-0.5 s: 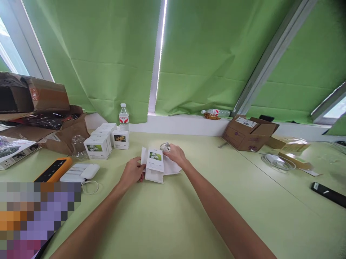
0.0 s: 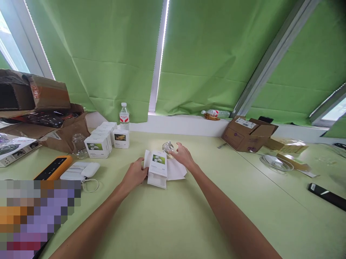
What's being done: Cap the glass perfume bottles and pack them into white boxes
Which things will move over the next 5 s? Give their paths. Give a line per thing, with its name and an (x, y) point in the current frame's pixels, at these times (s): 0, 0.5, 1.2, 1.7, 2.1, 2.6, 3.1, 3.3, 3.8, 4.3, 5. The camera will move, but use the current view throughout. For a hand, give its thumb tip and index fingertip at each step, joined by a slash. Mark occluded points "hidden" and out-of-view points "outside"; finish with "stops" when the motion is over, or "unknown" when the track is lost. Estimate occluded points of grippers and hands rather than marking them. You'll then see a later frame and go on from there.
white box with flower picture: (158, 167) (159, 167) (159, 164) (162, 155) (166, 158) (167, 159) (166, 159) (166, 158) (162, 155) (159, 151) (160, 152)
flat white cardboard insert: (170, 169) (172, 168) (179, 177) stops
left hand: (148, 168)/(146, 160) (149, 164)/(150, 167) (156, 164)/(151, 162) (154, 158)/(151, 154) (159, 162)/(158, 160) (161, 163)/(159, 166) (160, 163)/(159, 165) (159, 162)/(158, 164) (157, 159)/(157, 158) (157, 158)/(155, 155) (156, 158)/(155, 154)
right hand: (171, 152)/(177, 144) (170, 166)/(170, 172) (171, 168)/(165, 163) (174, 163)/(166, 165) (174, 165)/(166, 162) (175, 163)/(168, 167) (175, 163)/(167, 165) (175, 163)/(167, 163) (175, 164)/(171, 158) (165, 180)/(159, 170) (175, 165)/(173, 155)

